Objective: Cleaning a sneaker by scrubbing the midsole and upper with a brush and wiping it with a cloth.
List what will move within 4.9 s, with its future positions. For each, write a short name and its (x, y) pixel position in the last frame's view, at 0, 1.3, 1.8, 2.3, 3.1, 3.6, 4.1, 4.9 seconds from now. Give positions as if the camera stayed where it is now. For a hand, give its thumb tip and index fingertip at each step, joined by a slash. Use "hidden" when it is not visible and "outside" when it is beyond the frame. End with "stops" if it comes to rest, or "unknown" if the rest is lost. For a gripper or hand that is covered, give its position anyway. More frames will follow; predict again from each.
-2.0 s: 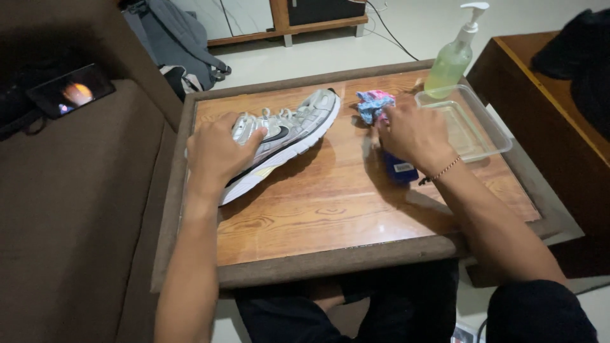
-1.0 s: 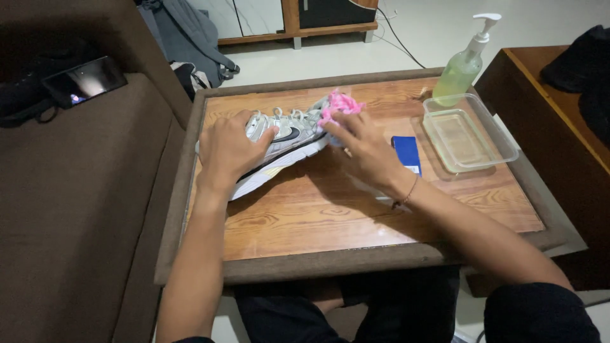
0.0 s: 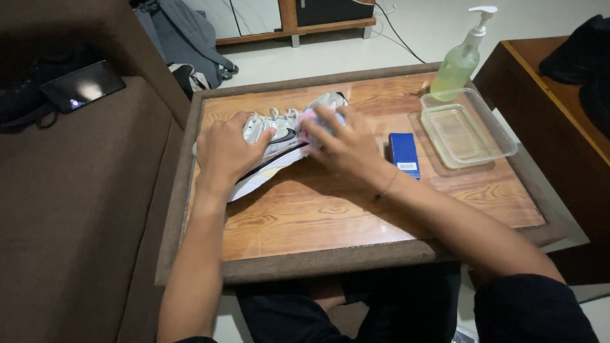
pink and blue cloth: (319, 122) (311, 141) (319, 128) (335, 113) (322, 117) (327, 120) (317, 124) (294, 96)
right hand: (298, 147)/(295, 124) (313, 158)/(305, 150) (309, 156)/(302, 145) (332, 136)/(328, 126) (317, 141)/(309, 131) (317, 147)/(317, 134) (312, 151)/(309, 147) (291, 114)/(286, 104)

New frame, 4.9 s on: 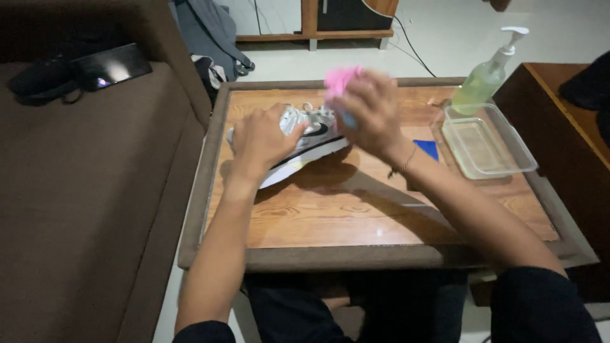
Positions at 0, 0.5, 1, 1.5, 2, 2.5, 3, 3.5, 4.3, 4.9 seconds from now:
pink and blue cloth: (343, 90) (337, 126) (348, 131) (346, 134) (374, 123) (357, 101) (353, 116) (366, 104) (364, 110) (499, 102)
right hand: (330, 109)/(328, 98) (328, 145)/(323, 129) (342, 149)/(336, 137) (337, 155)/(335, 145) (361, 136)/(365, 128) (360, 123)/(353, 88) (338, 129)/(344, 124) (351, 105)/(358, 99) (353, 116)/(353, 109) (494, 89)/(492, 102)

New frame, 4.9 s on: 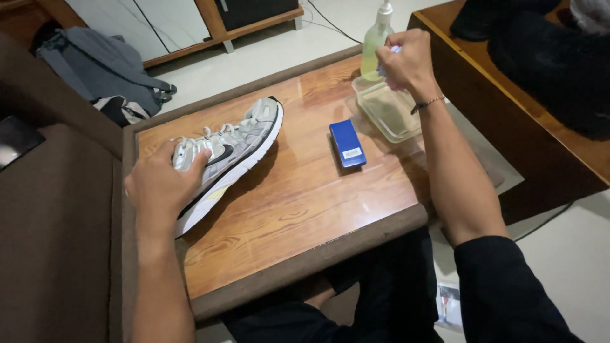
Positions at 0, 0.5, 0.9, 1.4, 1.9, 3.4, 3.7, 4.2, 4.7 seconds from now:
pink and blue cloth: (390, 63) (392, 67) (282, 96) (267, 101) (251, 147) (263, 120) (249, 136) stops
right hand: (382, 51)/(384, 65) (390, 46)/(388, 60) (282, 83)/(276, 82) (269, 120)/(256, 100) (254, 163)/(246, 158) (264, 135)/(263, 135) (251, 151)/(252, 150) (256, 149)/(254, 151) (260, 146)/(249, 145)

